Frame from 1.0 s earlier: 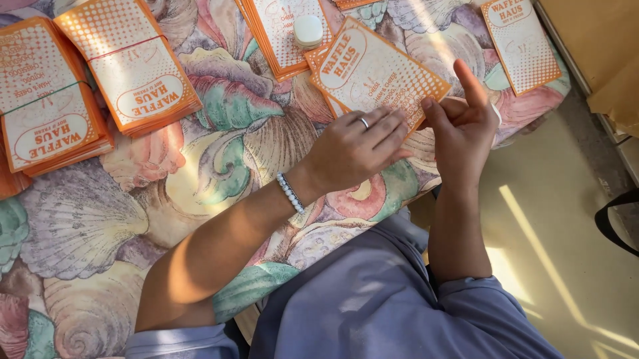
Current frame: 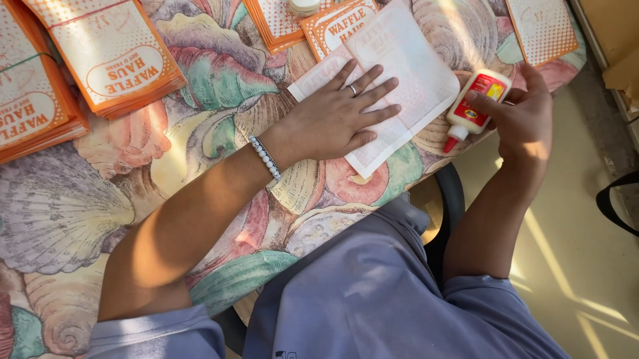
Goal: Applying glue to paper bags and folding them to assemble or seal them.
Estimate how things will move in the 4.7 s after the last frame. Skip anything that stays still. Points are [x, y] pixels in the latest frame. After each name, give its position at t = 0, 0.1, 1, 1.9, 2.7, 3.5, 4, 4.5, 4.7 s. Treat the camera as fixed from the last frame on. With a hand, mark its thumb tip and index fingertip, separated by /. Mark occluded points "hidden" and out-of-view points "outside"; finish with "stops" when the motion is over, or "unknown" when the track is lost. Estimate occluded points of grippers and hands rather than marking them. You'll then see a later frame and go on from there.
orange and white Waffle Haus paper bag: [377, 88] [373, 92] [373, 98] [371, 101] [371, 100] [354, 105] [365, 109] [366, 113] [363, 115]
white glue bottle with red label: [477, 105] [480, 110] [427, 164] [419, 167] [436, 150] [519, 147] [408, 190] [400, 197] [443, 172]
left hand: [377, 135]/[399, 107] [373, 144]/[399, 110] [352, 176]/[393, 120] [352, 175]/[392, 118] [352, 174]/[393, 117] [388, 163]/[401, 119] [359, 178]/[371, 137] [352, 183]/[370, 139] [352, 184]/[371, 140]
right hand: [470, 98]/[518, 75] [469, 102]/[481, 94] [403, 164]/[425, 152] [401, 161]/[420, 158] [428, 141]/[454, 128] [504, 142]/[515, 141] [380, 193]/[395, 177] [379, 192]/[399, 179] [422, 164]/[451, 171]

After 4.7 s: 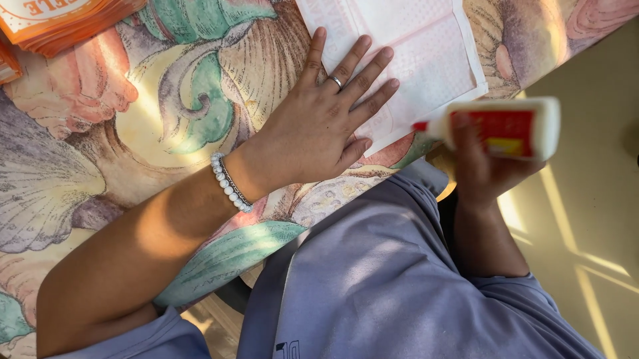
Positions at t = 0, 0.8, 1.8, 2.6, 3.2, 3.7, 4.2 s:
orange and white Waffle Haus paper bag: [392, 50] [393, 49] [393, 46] [398, 63] [426, 126] [397, 175] [398, 86]
white glue bottle with red label: [494, 129] [487, 132] [591, 76] outside stops
left hand: [372, 143]/[400, 85] [374, 141]/[400, 83] [374, 142]/[400, 81] [374, 159]/[396, 135] [298, 23]/[326, 52] [377, 117]/[380, 114] [363, 84]/[355, 51]
right hand: [458, 116]/[493, 126] [463, 118]/[495, 119] [575, 58]/[577, 78] [437, 48]/outside [477, 66]/[464, 70] [432, 108]/[431, 82] [418, 66]/outside

